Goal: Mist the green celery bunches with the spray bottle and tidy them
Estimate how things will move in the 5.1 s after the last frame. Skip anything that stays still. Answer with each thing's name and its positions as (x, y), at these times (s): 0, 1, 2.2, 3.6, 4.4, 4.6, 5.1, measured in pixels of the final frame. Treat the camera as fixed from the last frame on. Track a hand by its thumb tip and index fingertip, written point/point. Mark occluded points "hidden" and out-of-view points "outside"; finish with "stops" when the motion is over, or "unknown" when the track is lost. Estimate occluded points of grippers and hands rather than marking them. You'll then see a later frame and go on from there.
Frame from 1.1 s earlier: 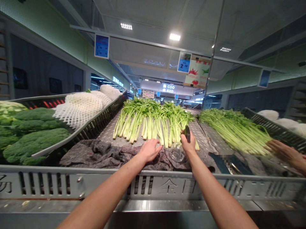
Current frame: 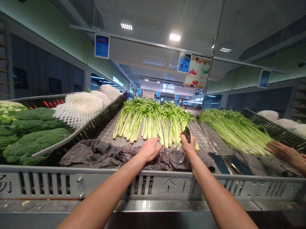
clear spray bottle with black nozzle: (182, 148) (182, 147) (182, 147) (181, 148) (180, 148) (179, 147) (171, 132)
left hand: (161, 144)/(160, 142) (162, 145)/(160, 143) (161, 146)/(160, 144) (161, 145)/(160, 144) (160, 143)/(159, 140) (158, 141)/(157, 138) (148, 134)/(148, 131)
right hand: (182, 134)/(181, 133) (182, 134)/(182, 132) (180, 135)/(180, 133) (180, 136)/(178, 134) (179, 136)/(177, 133) (179, 136)/(178, 133) (170, 122)/(170, 120)

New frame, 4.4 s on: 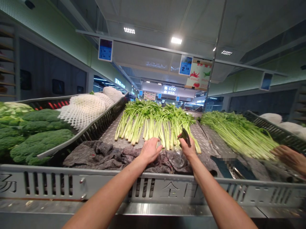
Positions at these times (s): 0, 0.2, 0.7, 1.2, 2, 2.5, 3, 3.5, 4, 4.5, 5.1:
clear spray bottle with black nozzle: (182, 151) (181, 150) (172, 134) (170, 140) (190, 147) (188, 149) stops
left hand: (161, 145)/(160, 142) (160, 144)/(159, 140) (150, 136)/(149, 133) (151, 135)/(151, 132) (156, 140)/(155, 139) (159, 143)/(159, 141) stops
right hand: (181, 139)/(179, 136) (181, 138)/(180, 135) (171, 125)/(172, 123) (170, 129)/(170, 128) (191, 136)/(191, 134) (188, 137)/(187, 135) (189, 137)/(189, 136) (189, 137)/(189, 134) (187, 138)/(186, 134) stops

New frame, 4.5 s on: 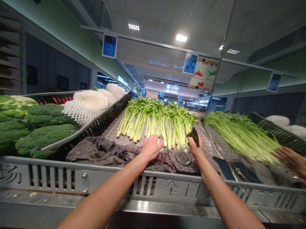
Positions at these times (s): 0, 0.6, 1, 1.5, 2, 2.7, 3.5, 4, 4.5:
left hand: (162, 141)/(161, 139) (162, 142)/(161, 139) (162, 141)/(161, 139) (162, 142)/(161, 139) (162, 142)/(161, 139) (162, 145)/(161, 142) (161, 147)/(161, 144) stops

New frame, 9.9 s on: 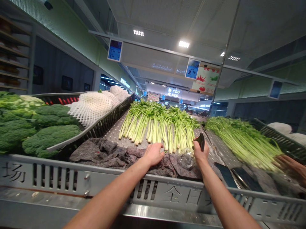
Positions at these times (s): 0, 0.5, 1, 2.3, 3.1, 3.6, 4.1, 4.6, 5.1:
clear spray bottle with black nozzle: (193, 153) (195, 154) (185, 149) (160, 148) (146, 141) (145, 143) stops
left hand: (163, 152)/(163, 148) (163, 152)/(163, 148) (172, 152)/(169, 140) (165, 146)/(164, 137) (151, 140)/(152, 133) stops
right hand: (195, 142)/(195, 139) (195, 141)/(195, 139) (185, 136)/(186, 134) (178, 142)/(177, 140) (180, 135)/(179, 134) (180, 140)/(178, 139) (180, 141)/(179, 141) stops

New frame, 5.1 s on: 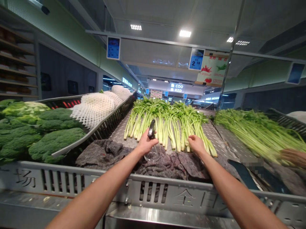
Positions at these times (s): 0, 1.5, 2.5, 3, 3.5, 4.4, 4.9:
clear spray bottle with black nozzle: (151, 143) (164, 144) (168, 137) (168, 139) (173, 141) (195, 150) (200, 153)
left hand: (158, 140)/(156, 134) (169, 141)/(168, 132) (173, 133)/(171, 125) (174, 134)/(171, 128) (177, 138)/(176, 130) (202, 145)/(201, 137) (208, 152)/(208, 142)
right hand: (189, 139)/(188, 138) (180, 135)/(182, 126) (167, 146)/(168, 135) (167, 149)/(169, 135) (171, 151)/(171, 139) (189, 158)/(194, 143) (193, 162)/(201, 146)

